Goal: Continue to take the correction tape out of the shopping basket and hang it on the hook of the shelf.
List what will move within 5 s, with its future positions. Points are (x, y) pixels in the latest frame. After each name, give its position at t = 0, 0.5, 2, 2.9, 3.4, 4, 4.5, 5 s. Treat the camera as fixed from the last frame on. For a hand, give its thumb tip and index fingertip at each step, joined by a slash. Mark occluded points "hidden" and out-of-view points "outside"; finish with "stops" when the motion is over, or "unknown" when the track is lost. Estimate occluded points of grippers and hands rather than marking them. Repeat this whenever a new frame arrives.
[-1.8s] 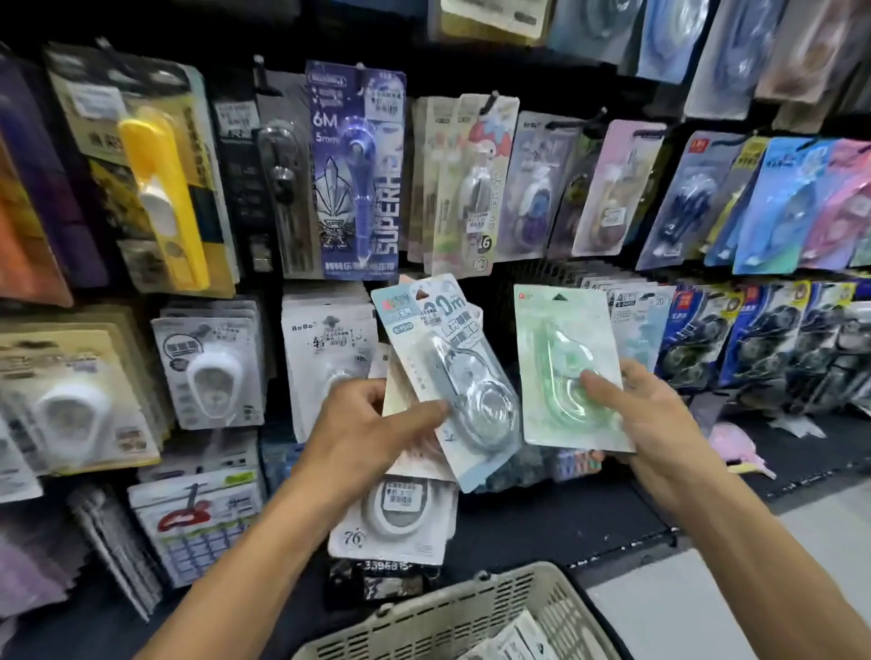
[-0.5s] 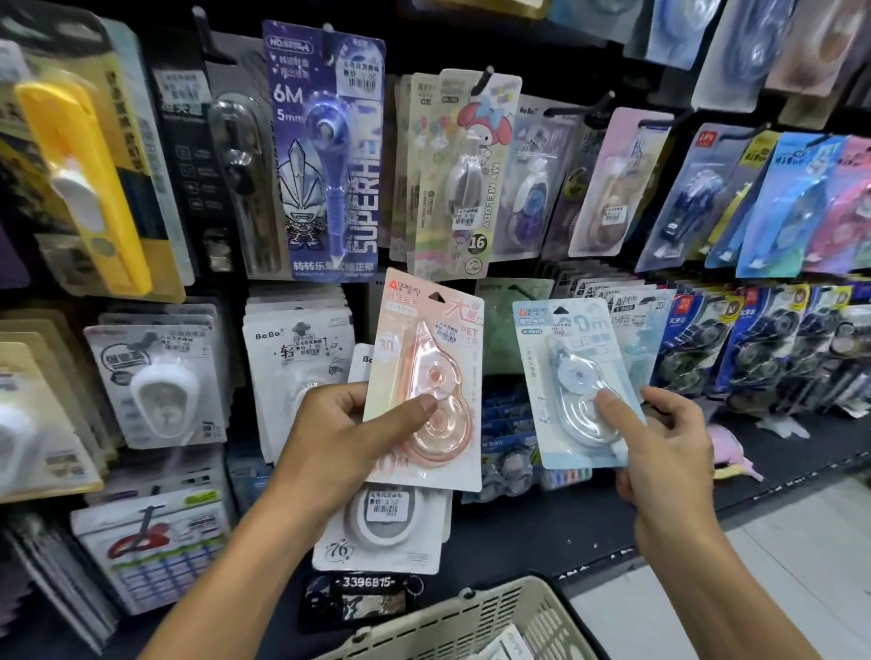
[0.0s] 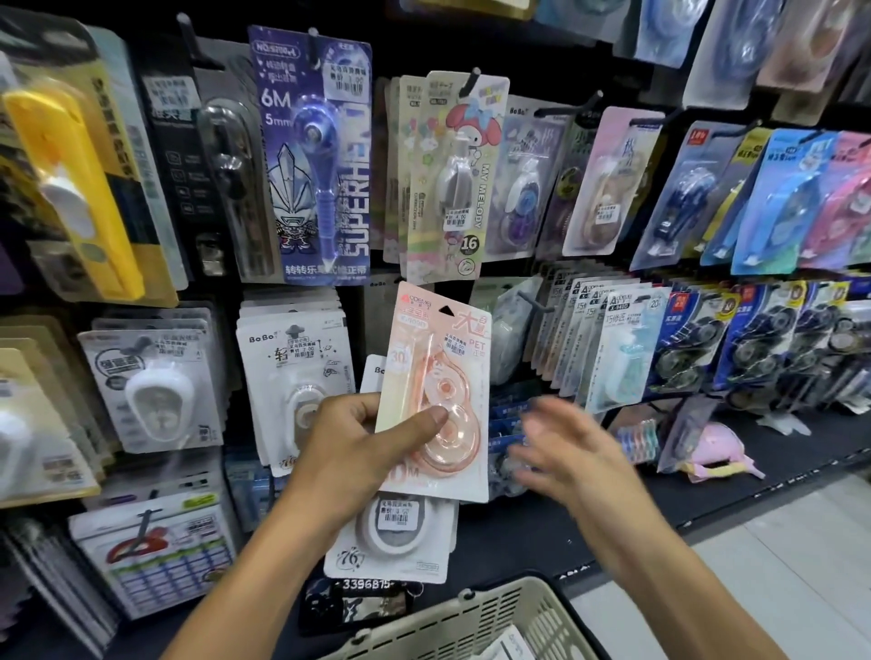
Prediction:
pink correction tape pack: (435, 392) (569, 376) (573, 379) (497, 324) stops
white correction tape pack: (392, 504) (401, 453) (408, 439) (364, 413) (347, 407) (473, 392) (438, 367) (409, 325)
white correction tape pack: hidden hidden (361, 522) (461, 393) (383, 335) (383, 335) (383, 335) hidden
left hand: (445, 420)/(444, 409) (420, 413)/(420, 383) (407, 410)/(416, 379) (357, 421)/(369, 350) (347, 409)/(349, 371) (347, 436)/(353, 362) (354, 448)/(360, 376) outside
right hand: (521, 427)/(525, 399) (579, 406)/(581, 404) (606, 402)/(614, 384) (482, 404)/(495, 390) (421, 444)/(440, 391) (490, 404)/(505, 390) (452, 376)/(456, 350) (456, 626)/(448, 615)

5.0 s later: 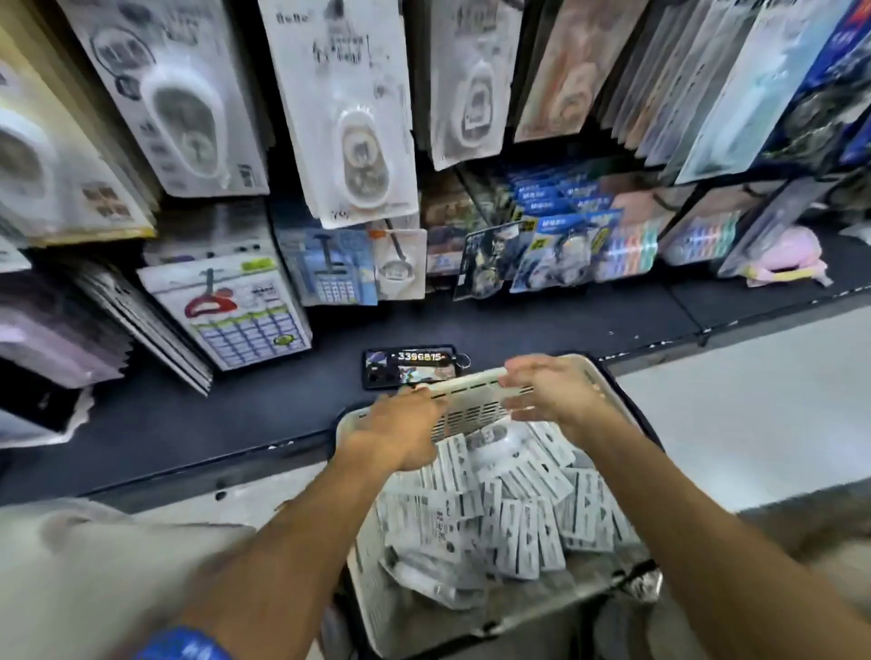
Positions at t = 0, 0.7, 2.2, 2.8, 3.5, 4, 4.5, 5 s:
pink correction tape pack: hidden hidden (595, 300) outside (782, 23) outside outside outside
pink correction tape pack: hidden hidden (468, 283) (576, 219) (516, 131) (521, 134) (536, 143) (714, 69)
left hand: (429, 440)/(443, 405) (442, 458)/(454, 456) (542, 349)/(517, 303) (590, 211)/(554, 186) (535, 122)/(508, 86) (535, 120)/(510, 87) (563, 128)/(529, 94) (526, 117)/(507, 74)
right hand: (511, 380)/(503, 373) (511, 497)/(533, 516) (622, 216)/(576, 273) (743, 102)/(706, 119) (772, 88)/(760, 105) (812, 54)/(784, 71) (632, 110)/(621, 109) (730, 80)/(760, 71)

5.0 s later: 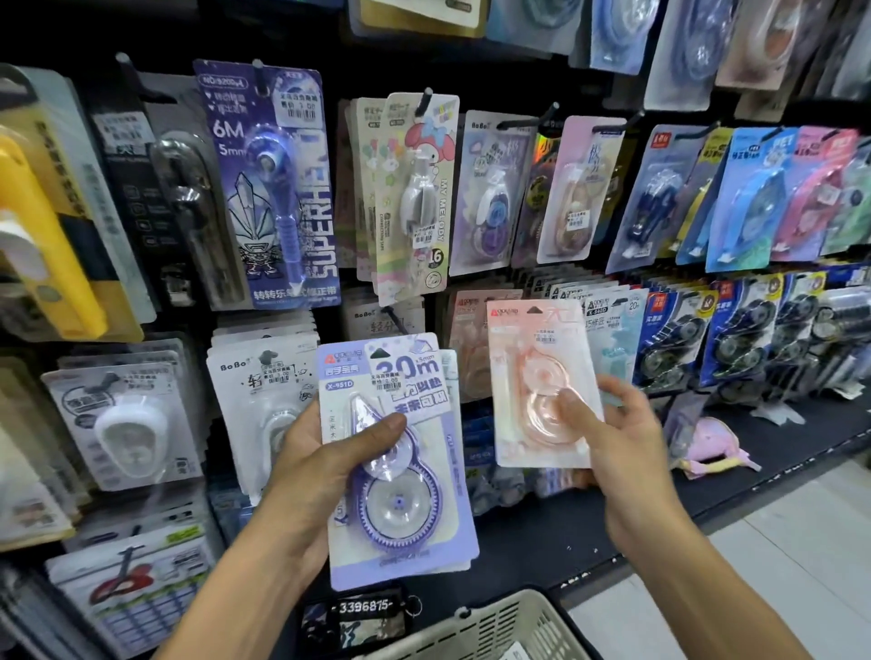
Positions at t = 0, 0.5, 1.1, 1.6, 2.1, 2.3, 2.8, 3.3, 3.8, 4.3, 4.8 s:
pink correction tape pack: (544, 384) (526, 376) (463, 343) hidden hidden hidden hidden hidden hidden hidden hidden
purple 30m correction tape pack: (396, 460) (385, 462) (524, 388) (465, 358) (465, 358) (465, 358) (465, 358) hidden hidden hidden hidden
turquoise correction tape pack: (450, 381) (439, 373) (400, 443) (400, 426) (542, 395) (548, 393) (551, 393) (497, 349) stops
left hand: (401, 443)/(394, 396) (393, 429)/(379, 384) (397, 423)/(385, 384) (396, 406)/(384, 375) (360, 418)/(352, 380) (368, 418)/(356, 374) (360, 433)/(344, 371) (370, 464)/(361, 413) outside outside outside/(443, 612)
right hand: (559, 389)/(582, 376) (556, 409)/(571, 384) (551, 404)/(567, 385) (486, 446)/(501, 408) (555, 412)/(566, 374) (564, 409)/(573, 392) (583, 404)/(576, 396) (520, 467)/(520, 441) outside outside (471, 629)/(466, 652)

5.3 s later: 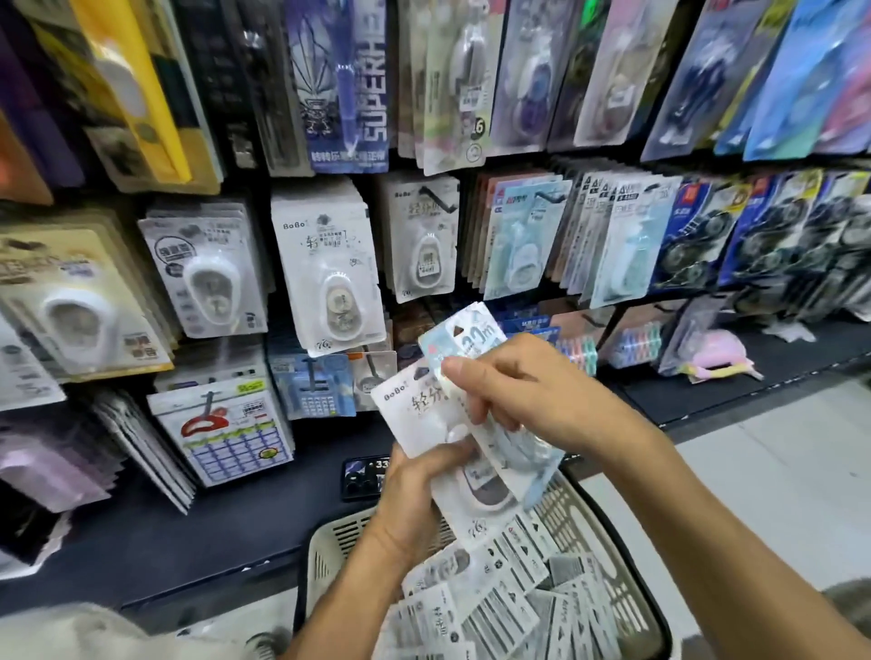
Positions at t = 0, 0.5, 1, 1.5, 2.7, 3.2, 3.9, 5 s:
light blue 30m correction tape pack: (497, 406) (493, 429) (508, 435) (581, 262) (503, 200) (503, 200) (503, 200) hidden
pink correction tape pack: hidden (481, 318) (481, 338) (479, 312) (551, 258) (574, 260) (555, 259) (534, 231)
white correction tape pack: (446, 452) (422, 443) (428, 447) (414, 386) (425, 312) (416, 305) (411, 308) (428, 255)
left hand: (474, 453)/(473, 406) (455, 420)/(479, 400) (458, 429)/(459, 409) (427, 355)/(436, 334) (445, 274)/(441, 258) (430, 268)/(419, 250) (422, 270)/(412, 248) (382, 304)/(371, 249)
right hand: (447, 375)/(474, 416) (479, 358)/(523, 326) (497, 448)/(498, 355) (577, 273)/(621, 224) (568, 257)/(597, 236) (589, 254)/(594, 243) (567, 267)/(572, 250) (467, 256)/(464, 229)

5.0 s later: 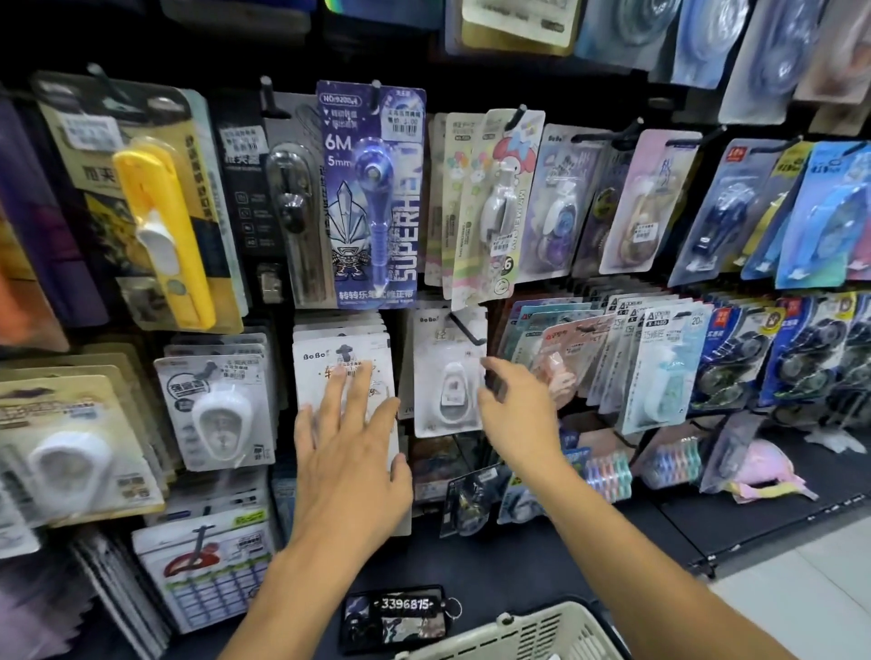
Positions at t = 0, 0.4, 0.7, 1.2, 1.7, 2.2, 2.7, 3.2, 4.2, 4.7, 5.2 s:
pink correction tape pack: (565, 361) (545, 360) (530, 334) (518, 322) stops
purple 30m correction tape pack: hidden hidden hidden hidden hidden hidden hidden hidden (590, 600) (583, 507) (606, 420)
purple 30m correction tape pack: hidden hidden hidden hidden hidden hidden outside outside (517, 550) (488, 434) (479, 416)
green correction tape pack: hidden hidden hidden hidden hidden hidden outside outside (484, 548) (444, 392) (412, 383)
left hand: (403, 441)/(393, 379) (404, 451)/(397, 384) (396, 463)/(396, 392) outside outside outside outside outside (561, 656)/(516, 566) (532, 479)/(496, 429) (508, 449)/(473, 404)
right hand: (493, 384)/(490, 354) (537, 388)/(543, 330) (526, 378)/(521, 316) outside outside outside outside outside (606, 533)/(585, 527) (587, 391)/(592, 418) (628, 411)/(637, 370)

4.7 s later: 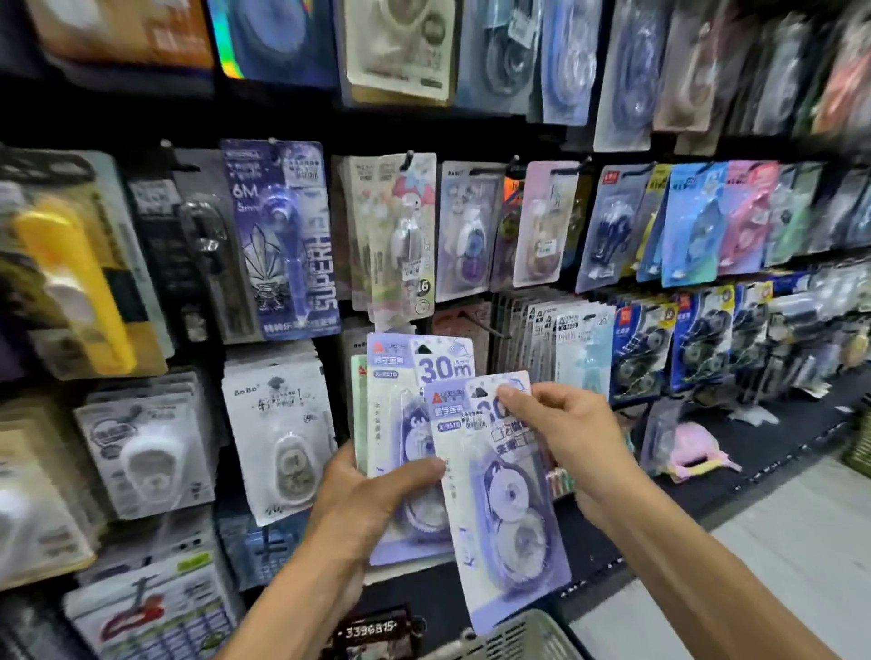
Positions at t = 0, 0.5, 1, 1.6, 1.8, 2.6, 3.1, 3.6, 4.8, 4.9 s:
purple 30m correction tape pack: (498, 498) (519, 418) (529, 398) (482, 386) (465, 382) hidden hidden hidden hidden hidden
purple 30m correction tape pack: hidden hidden (476, 424) (490, 381) (537, 386) (475, 341) (475, 341) hidden hidden hidden
purple 30m correction tape pack: (408, 442) (401, 427) (409, 428) (389, 417) (386, 413) (416, 426) (385, 415) (448, 423) (475, 363) (474, 368)
green correction tape pack: (359, 408) (330, 409) (432, 548) (448, 517) (450, 509) (482, 468) (530, 403) (439, 379) stops
left hand: (445, 478)/(420, 437) (424, 454)/(399, 417) (408, 465)/(401, 417) (407, 440)/(396, 411) (393, 431)/(390, 406) (417, 433)/(420, 413) (402, 429)/(394, 408) (445, 425)/(451, 425) (359, 459)/(352, 397) (350, 461)/(347, 407)
right hand: (496, 393)/(502, 417) (534, 407)/(544, 370) (538, 377)/(535, 376) (529, 423)/(518, 426) (581, 416)/(561, 415) (490, 454)/(478, 472) (573, 413)/(556, 420) (454, 476)/(470, 433) (478, 398)/(455, 351) (479, 399)/(455, 349)

